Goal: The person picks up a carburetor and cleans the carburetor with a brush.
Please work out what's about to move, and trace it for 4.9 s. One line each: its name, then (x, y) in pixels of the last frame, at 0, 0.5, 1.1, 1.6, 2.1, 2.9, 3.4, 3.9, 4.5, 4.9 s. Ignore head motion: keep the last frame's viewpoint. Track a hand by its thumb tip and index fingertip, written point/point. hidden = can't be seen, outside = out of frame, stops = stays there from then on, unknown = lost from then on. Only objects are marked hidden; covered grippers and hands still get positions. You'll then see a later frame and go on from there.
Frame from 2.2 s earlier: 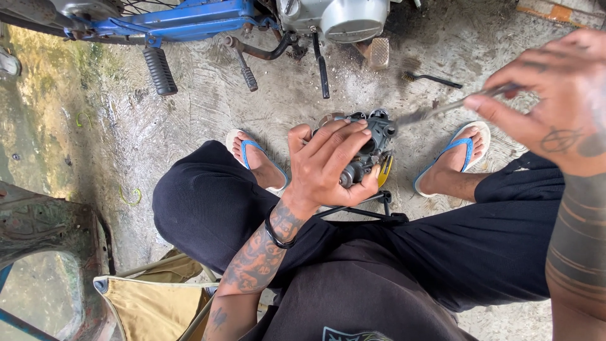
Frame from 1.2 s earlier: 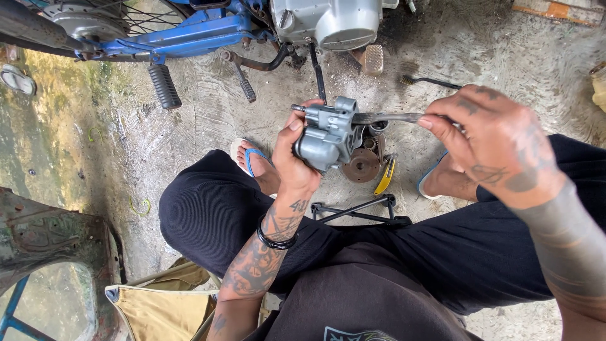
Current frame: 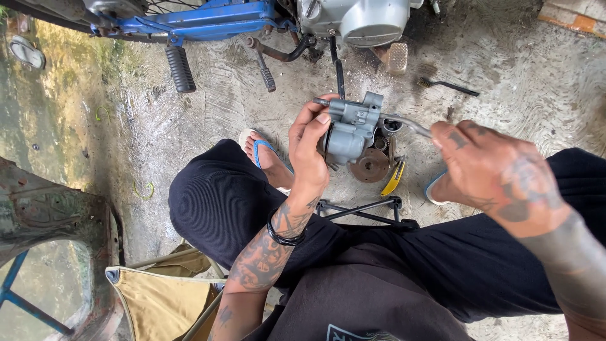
grey metal carburetor: (348, 130) (352, 130) (370, 153) (361, 152) (364, 147) (388, 156) (407, 116) (383, 134) (355, 131) (373, 150)
toothbrush with blue-tipped handle: (426, 132) (425, 137) (418, 142) (418, 144) (463, 92) (418, 114) (487, 94) (432, 139) (445, 119) (421, 152)
left hand: (327, 119)/(335, 104) (337, 130)/(335, 100) (375, 170)/(368, 129) (359, 157)/(356, 119) (374, 159)/(361, 121) (407, 178)/(401, 129) (396, 151)/(364, 89) (367, 138)/(363, 100) (319, 115)/(373, 92) (338, 127)/(388, 109)
right hand: (438, 163)/(448, 139) (425, 140)/(419, 131) (419, 140)/(409, 147) (426, 142)/(425, 162) (441, 129)/(426, 104) (414, 132)/(392, 128) (450, 113)/(440, 90) (419, 147)/(405, 123) (451, 125)/(433, 121) (408, 174)/(414, 147)

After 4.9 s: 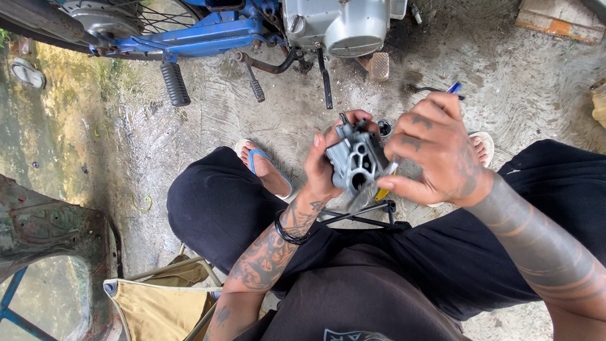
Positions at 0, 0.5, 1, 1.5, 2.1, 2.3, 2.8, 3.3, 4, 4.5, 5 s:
grey metal carburetor: (354, 158) (356, 164) (355, 156) (351, 152) (364, 164) (361, 159) (363, 159) (365, 159) (369, 151) (366, 130) (374, 126)
toothbrush with blue-tipped handle: (398, 159) (409, 149) (440, 115) (433, 125) (440, 103) (404, 158) (413, 136) (434, 103) (405, 129) (457, 80) (398, 119)
left hand: (319, 137)/(367, 118) (319, 136)/(371, 122) (323, 134)/(355, 114) (317, 122)/(351, 114) (338, 126)/(375, 126) (339, 124)/(373, 125) (343, 122)/(378, 126) (346, 122)/(380, 127) (351, 114)/(387, 116) (336, 95)/(376, 90) (373, 105)/(354, 83)
right hand: (384, 180)/(393, 154) (397, 164)/(405, 144) (402, 132)/(428, 115) (398, 137)/(422, 130) (415, 123)/(426, 115) (392, 173)/(401, 159) (398, 150)/(408, 137) (408, 124)/(421, 113) (384, 142)/(404, 131) (428, 83)/(439, 97) (373, 133)/(374, 100)

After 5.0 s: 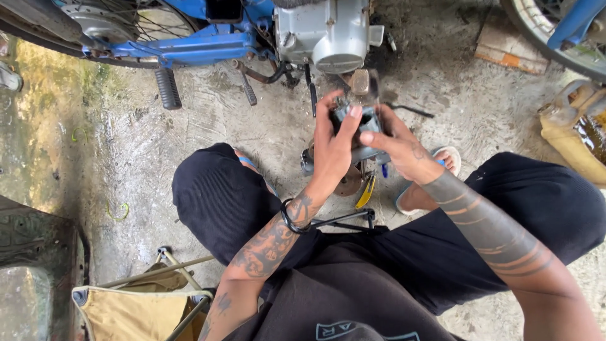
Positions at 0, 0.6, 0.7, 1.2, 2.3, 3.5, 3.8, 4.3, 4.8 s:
grey metal carburetor: (358, 129) (379, 145) (374, 111) (384, 127) (363, 108) (341, 132) (351, 141) (348, 150) (353, 156)
toothbrush with blue-tipped handle: (379, 123) (392, 82) (390, 89) (395, 99) (386, 88) (397, 138) (413, 116) (382, 147) (406, 118)
left hand: (357, 107)/(340, 89) (401, 169)/(414, 99) (428, 254)/(456, 157) (500, 242)/(511, 160) (372, 144)/(384, 105) (314, 104)/(351, 107) (329, 117)/(352, 122) (330, 128)/(354, 131) (340, 126)/(361, 135)
right hand: (357, 134)/(357, 107) (399, 111)/(373, 118) (397, 111)/(372, 118) (395, 115)/(372, 119) (396, 115)/(376, 113) (379, 139)/(380, 144) (389, 130)/(399, 122) (367, 156)/(376, 147) (389, 131)/(401, 121)

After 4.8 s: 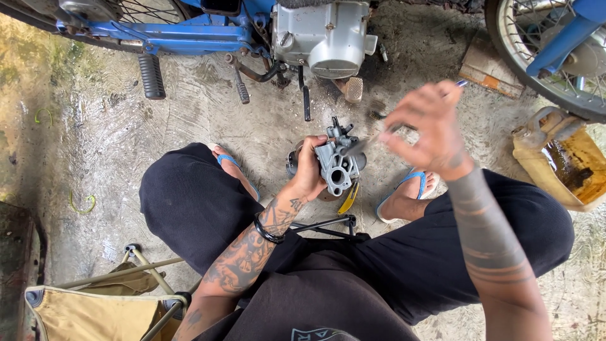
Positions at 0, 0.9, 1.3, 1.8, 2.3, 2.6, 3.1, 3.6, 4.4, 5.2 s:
toothbrush with blue-tipped handle: (393, 128) (403, 126) (392, 139) (399, 137) (399, 139) (397, 141) (408, 134) (393, 149) (397, 144) (397, 137)
left hand: (328, 131)/(348, 141) (326, 138)/(343, 150) (326, 133)/(350, 146) (328, 141)/(348, 152) (329, 143)/(346, 154) (330, 142)/(345, 155) stops
right hand: (376, 139)/(388, 130) (379, 142)/(390, 132) (364, 162)/(383, 144) (369, 162)/(390, 144) (364, 165)/(389, 145) (369, 163)/(388, 147) (374, 160)/(397, 142) (360, 177)/(381, 157) (365, 171)/(386, 151) (369, 161)/(388, 143)

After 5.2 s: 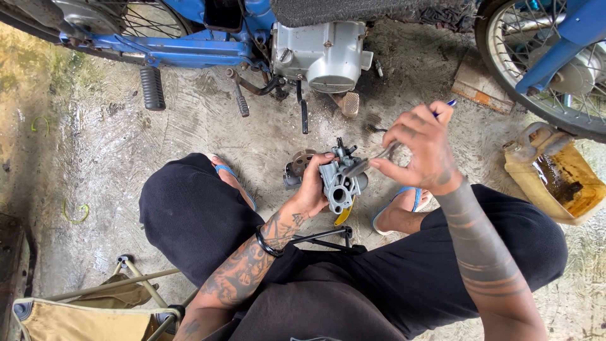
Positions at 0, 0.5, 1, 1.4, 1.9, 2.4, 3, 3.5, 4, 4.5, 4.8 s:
toothbrush with blue-tipped handle: (394, 146) (394, 153) (372, 180) (378, 176) (372, 180) (376, 171) (407, 141) (414, 139) (391, 162) (372, 177) (402, 150)
right hand: (367, 169)/(386, 152) (364, 176)/(386, 159) (349, 195)/(370, 180) (357, 194)/(374, 177) (353, 196)/(371, 180) (356, 187)/(374, 173) (376, 158)/(396, 148) (382, 157)/(401, 144) (363, 181)/(383, 166) (349, 191)/(369, 176) (367, 170)/(390, 157)

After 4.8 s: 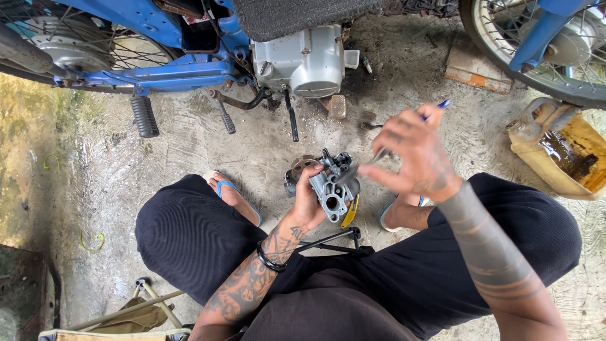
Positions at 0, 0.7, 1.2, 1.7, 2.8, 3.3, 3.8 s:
toothbrush with blue-tipped handle: (385, 152) (378, 158) (386, 150) (386, 150) (369, 168) (376, 154) (393, 139)
right hand: (353, 175)/(375, 159) (351, 179)/(372, 163) (356, 170)/(378, 155) (357, 174)/(378, 156) (348, 189)/(365, 171) (353, 175)/(370, 159) (366, 162)/(385, 146)

